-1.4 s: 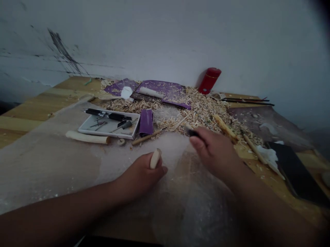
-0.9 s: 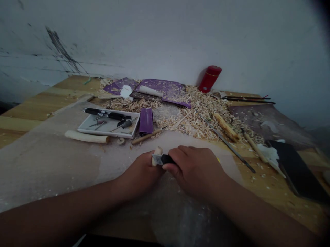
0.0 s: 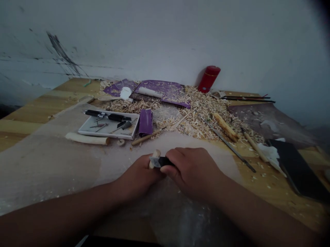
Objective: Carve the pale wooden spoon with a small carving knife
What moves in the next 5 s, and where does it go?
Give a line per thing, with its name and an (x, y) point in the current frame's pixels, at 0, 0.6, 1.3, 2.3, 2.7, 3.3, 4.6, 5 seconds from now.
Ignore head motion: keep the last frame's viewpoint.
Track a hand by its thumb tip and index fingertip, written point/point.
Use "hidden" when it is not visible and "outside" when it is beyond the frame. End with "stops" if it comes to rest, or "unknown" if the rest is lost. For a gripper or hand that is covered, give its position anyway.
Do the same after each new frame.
pale wooden spoon: (155, 156) (153, 157) (151, 159) (151, 170) (153, 160) (156, 160) (156, 166) (155, 164)
black and yellow carving knife: (163, 162) (166, 155) (167, 155) (201, 122) (172, 152) (168, 159) (169, 163) (169, 159)
left hand: (170, 171)/(170, 172) (162, 173)/(159, 169) (165, 175)/(160, 171) (161, 188)/(153, 181) (162, 178)/(156, 174) (162, 169)/(165, 171) (165, 176)/(170, 175) (161, 179)/(164, 177)
right hand: (164, 168)/(170, 164) (164, 162)/(173, 157) (167, 161)/(174, 158) (191, 131)/(196, 134) (171, 159)/(179, 156) (168, 167)/(177, 164) (168, 170)/(177, 165) (167, 169)/(176, 161)

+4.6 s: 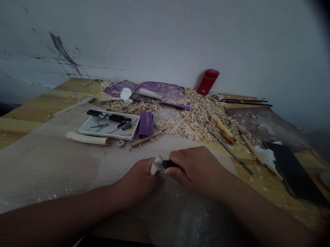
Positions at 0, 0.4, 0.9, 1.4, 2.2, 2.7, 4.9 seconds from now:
pale wooden spoon: (155, 166) (153, 164) (150, 163) (152, 164) (150, 168) (157, 160) (155, 154)
black and yellow carving knife: (167, 164) (167, 160) (180, 144) (166, 163) (168, 154) (183, 141) (169, 163)
left hand: (163, 176)/(168, 175) (159, 179)/(162, 177) (159, 180)/(151, 175) (168, 173)/(163, 177) (161, 187)/(154, 188) (165, 168)/(157, 177) (166, 173)/(159, 152)
right hand: (166, 170)/(175, 166) (165, 169)/(175, 162) (179, 149)/(186, 151) (165, 170)/(173, 166) (177, 151)/(186, 151) (181, 147)/(188, 151) (171, 174)/(164, 165)

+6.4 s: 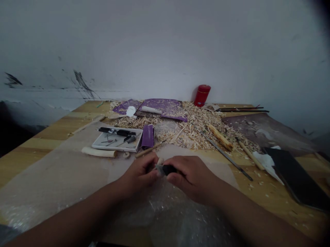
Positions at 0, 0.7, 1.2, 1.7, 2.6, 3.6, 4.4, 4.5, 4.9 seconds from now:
pale wooden spoon: (159, 162) (156, 161) (155, 168) (152, 167) (153, 167) (152, 168) (152, 164) stops
black and yellow carving knife: (167, 169) (170, 167) (168, 170) (167, 165) (165, 168) (165, 170) (176, 148) (171, 156) (165, 165)
left hand: (162, 173)/(155, 171) (159, 165)/(157, 166) (165, 182)/(161, 175) (162, 175)/(160, 168) (161, 176)/(161, 170) (161, 179)/(162, 172) (159, 173)/(156, 169) (160, 171)/(156, 167) (164, 173)/(162, 169)
right hand: (167, 178)/(162, 172) (169, 175)/(175, 169) (166, 176)/(172, 170) (166, 171)/(173, 168) (162, 175)/(170, 172) (163, 177)/(173, 172) (179, 150)/(185, 151) (168, 162)/(176, 161) (164, 171)/(171, 168)

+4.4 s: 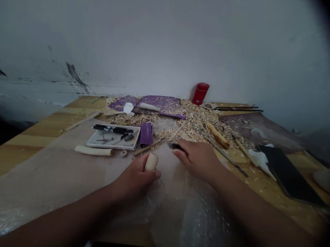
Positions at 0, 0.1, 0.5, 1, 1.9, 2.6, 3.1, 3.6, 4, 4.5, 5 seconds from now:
pale wooden spoon: (151, 163) (150, 161) (151, 163) (157, 187) (150, 164) (148, 161) (150, 164) (150, 168) (150, 166) (148, 167) (151, 165)
black and yellow carving knife: (176, 146) (171, 154) (165, 163) (187, 137) (164, 166) (170, 157) (163, 166) (175, 150) (164, 167) (186, 139) (165, 168)
left hand: (159, 172)/(156, 167) (160, 169)/(155, 165) (165, 171)/(162, 168) (160, 197)/(155, 188) (159, 177)/(154, 172) (159, 175)/(149, 167) (160, 179)/(156, 169) (157, 186)/(147, 175) (159, 183)/(154, 173) (156, 188)/(149, 178) (155, 180)/(153, 173)
right hand: (179, 147)/(184, 149) (169, 160)/(175, 159) (165, 169)/(171, 166) (185, 143)/(191, 145) (162, 175)/(170, 169) (167, 164)/(174, 162) (161, 174)/(167, 168) (174, 154)/(180, 157) (163, 174)/(170, 170) (184, 142)/(189, 145) (164, 174)/(172, 168)

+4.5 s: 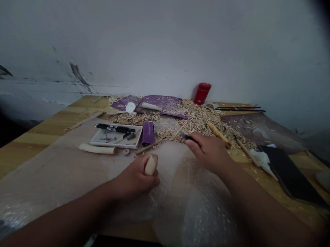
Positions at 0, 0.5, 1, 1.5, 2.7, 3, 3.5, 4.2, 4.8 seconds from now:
pale wooden spoon: (151, 165) (153, 163) (154, 165) (152, 159) (152, 163) (151, 161) (162, 194) (152, 161) (152, 162)
black and yellow carving knife: (188, 138) (167, 166) (188, 140) (164, 163) (182, 144) (167, 160) (180, 142) (164, 165) (169, 158)
left hand: (158, 185)/(152, 176) (158, 177)/(156, 171) (158, 180)/(155, 174) (162, 174)/(162, 168) (161, 181)/(151, 172) (164, 172)/(157, 166) (162, 202)/(156, 191) (164, 173)/(155, 169) (160, 178)/(153, 170)
right hand: (186, 141)/(191, 144) (166, 172)/(174, 166) (187, 141)/(193, 143) (161, 169)/(170, 166) (180, 148)/(187, 150) (165, 166)/(173, 164) (177, 148)/(184, 149) (162, 173)/(170, 168) (167, 164)/(174, 163)

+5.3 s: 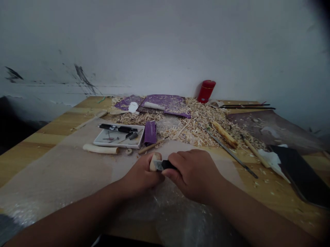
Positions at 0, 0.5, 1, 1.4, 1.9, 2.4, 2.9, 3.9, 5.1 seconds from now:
pale wooden spoon: (154, 161) (154, 163) (155, 165) (156, 165) (154, 167) (151, 164) (159, 158) (161, 167) (157, 172)
black and yellow carving knife: (166, 165) (167, 166) (174, 158) (168, 166) (168, 166) (189, 138) (181, 147) (175, 165) (169, 170)
left hand: (164, 176)/(156, 170) (161, 178)/(156, 171) (158, 180)/(155, 173) (160, 177)/(157, 174) (153, 179)/(156, 174) (156, 186)/(151, 177) (163, 162)/(169, 166) (164, 167)/(161, 175) (161, 181)/(164, 180)
right hand: (165, 172)/(173, 168) (164, 174)/(172, 169) (173, 164)/(180, 162) (168, 174)/(175, 169) (167, 174)/(176, 167) (189, 141)/(193, 143) (181, 152)/(187, 156) (176, 169)/(177, 169) (171, 170)/(170, 168)

